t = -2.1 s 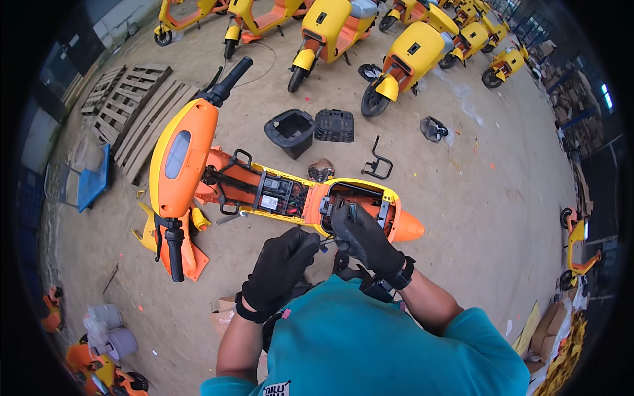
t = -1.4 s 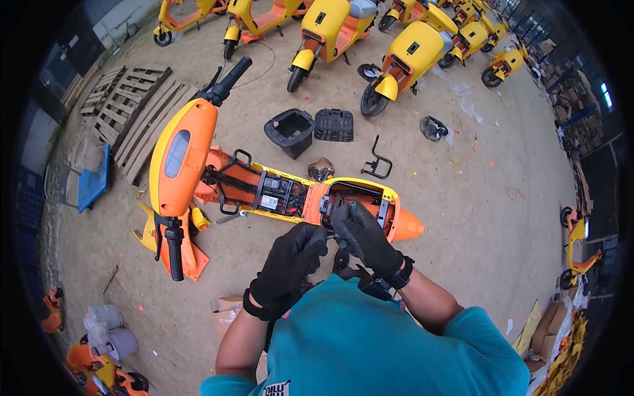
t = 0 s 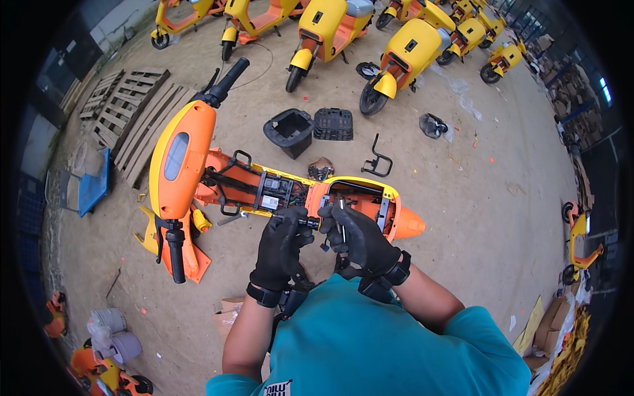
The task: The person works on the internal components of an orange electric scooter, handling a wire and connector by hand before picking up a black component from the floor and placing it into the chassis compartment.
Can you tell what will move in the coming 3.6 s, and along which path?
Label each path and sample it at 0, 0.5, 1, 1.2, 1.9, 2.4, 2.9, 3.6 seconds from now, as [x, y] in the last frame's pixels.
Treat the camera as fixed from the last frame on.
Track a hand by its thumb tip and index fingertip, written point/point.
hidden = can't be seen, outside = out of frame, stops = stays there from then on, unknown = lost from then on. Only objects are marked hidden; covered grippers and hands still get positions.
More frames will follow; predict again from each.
silver screwdriver bit: [343, 220] [347, 206] [341, 209] [336, 217] [335, 237] [349, 236] [364, 264] hidden
dark screwdriver bit: [332, 228] [328, 224] [324, 220] [314, 224] [322, 236] [331, 240] [354, 257] [423, 337]
black socket driver bit: [307, 223] [299, 252] [297, 227] [288, 220] [297, 252] [284, 244] [293, 254] hidden
left hand: [296, 218]/[304, 212] [307, 234]/[314, 237] [313, 230]/[316, 228] [299, 221]/[305, 222] [302, 231]/[311, 230] [271, 230]/[287, 223] [287, 241]/[297, 240] [270, 294]/[271, 302]
right hand: [343, 211]/[326, 215] [342, 212]/[330, 202] [333, 217]/[325, 208] [330, 226]/[321, 220] [328, 244]/[326, 247] [344, 240]/[338, 243] [358, 271]/[353, 268] [423, 338]/[418, 343]

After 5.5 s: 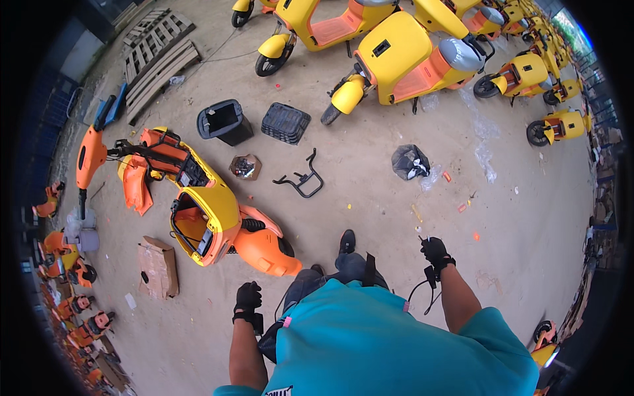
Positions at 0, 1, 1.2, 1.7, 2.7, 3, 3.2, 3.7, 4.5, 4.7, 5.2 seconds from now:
silver screwdriver bit: hidden hidden hidden hidden hidden hidden hidden hidden [287, 105] [266, 108] [236, 132]
dark screwdriver bit: [421, 240] [373, 191] [365, 170] [350, 166] hidden hidden hidden hidden [286, 115] [266, 117] [235, 139]
left hand: [255, 283]/[260, 289] [234, 225]/[231, 227] [235, 227]/[232, 231] [229, 222]/[228, 227] [227, 223]/[229, 225] [227, 222]/[229, 225] [228, 222]/[230, 225] [232, 223]/[231, 225] [220, 222]/[222, 224] [217, 226]/[219, 228] [197, 217]/[196, 220]
right hand: [424, 241]/[423, 246] [376, 191]/[378, 197] [367, 170]/[371, 176] [353, 165]/[356, 171] [351, 159]/[355, 164] [346, 154]/[351, 159] [345, 154]/[350, 160] [341, 143]/[347, 148] [286, 111]/[291, 112] [265, 112]/[270, 113] [236, 135]/[240, 137]

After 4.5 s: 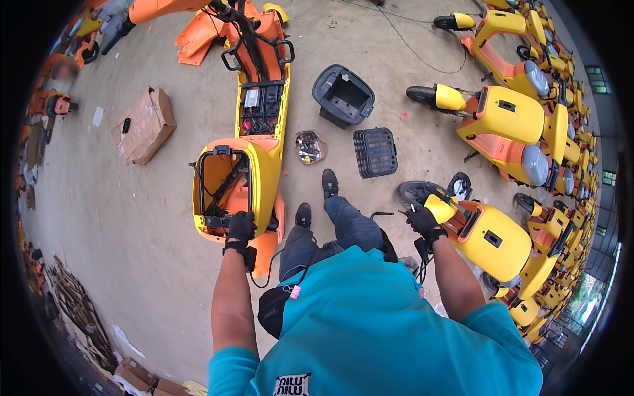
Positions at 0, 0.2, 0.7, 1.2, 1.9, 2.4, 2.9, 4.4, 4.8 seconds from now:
silver screwdriver bit: [413, 208] [397, 176] [351, 149] [334, 145] hidden hidden hidden [324, 166] [345, 151]
dark screwdriver bit: [402, 212] [387, 181] [342, 154] [327, 148] [317, 146] hidden hidden hidden hidden
black socket driver bit: hidden hidden [226, 189] [228, 191] hidden hidden hidden [300, 166] [300, 171]
left hand: [254, 217]/[252, 220] [245, 212]/[245, 214] [235, 191]/[231, 190] [235, 190]/[234, 192] [242, 209]/[221, 204] [259, 206]/[240, 192] [254, 214]/[266, 212] [315, 165]/[318, 164] [302, 166]/[309, 163]
right hand: [407, 211]/[407, 215] [392, 179]/[393, 183] [348, 152]/[348, 158] [331, 147]/[330, 152] [320, 145]/[319, 149] [317, 155]/[317, 154] [317, 157]/[316, 154] [323, 177]/[324, 178] [354, 165]/[339, 161]

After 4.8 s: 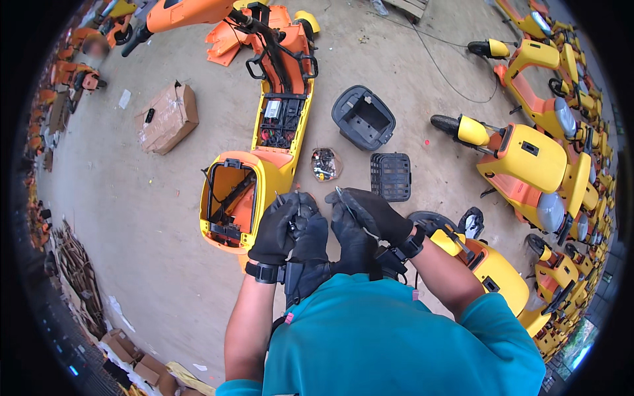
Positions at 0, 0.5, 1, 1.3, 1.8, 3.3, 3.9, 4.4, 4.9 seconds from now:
silver screwdriver bit: [341, 195] [324, 203] [321, 214] [326, 220] hidden [259, 293] hidden hidden [214, 311]
black socket driver bit: [295, 208] [300, 207] [284, 206] [292, 212] [300, 219] [253, 307] [238, 324] [235, 330] [219, 321]
left hand: [297, 204]/[305, 200] [303, 207]/[311, 203] [302, 218]/[305, 219] [309, 225]/[310, 230] [323, 230]/[325, 228] [257, 308]/[259, 296] [246, 326]/[242, 314] [232, 330]/[233, 315] [215, 321]/[216, 308]
right hand: [347, 211]/[334, 204] [338, 209]/[330, 207] [345, 219]/[330, 207] [345, 226]/[330, 211] [343, 230]/[334, 227] [272, 308]/[263, 297] [257, 326]/[246, 317] [246, 333]/[244, 324] [224, 321]/[219, 314]

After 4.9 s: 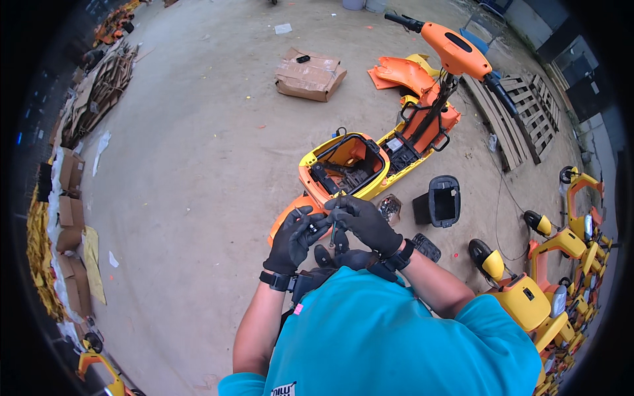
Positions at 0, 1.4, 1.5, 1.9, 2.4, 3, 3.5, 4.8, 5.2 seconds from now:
silver screwdriver bit: [337, 203] hidden hidden [176, 198] [182, 120] [284, 47] [401, 11] [411, 12] [411, 10]
dark screwdriver bit: [333, 234] [218, 225] [212, 219] [187, 197] [270, 144] [315, 180] [278, 174] [302, 175] [301, 175]
left hand: [305, 216]/[314, 208] [207, 215]/[214, 214] [193, 221]/[199, 219] [168, 199]/[181, 207] [178, 128]/[185, 128] [278, 53]/[277, 55] [397, 12]/[395, 14] [402, 21]/[404, 17] [403, 18]/[403, 16]
right hand: [338, 217]/[330, 211] [222, 224]/[222, 227] [202, 229]/[203, 233] [191, 209]/[192, 211] [270, 149]/[267, 156] [314, 183]/[309, 185] [275, 176]/[270, 176] [300, 176]/[288, 174] [299, 173]/[292, 174]

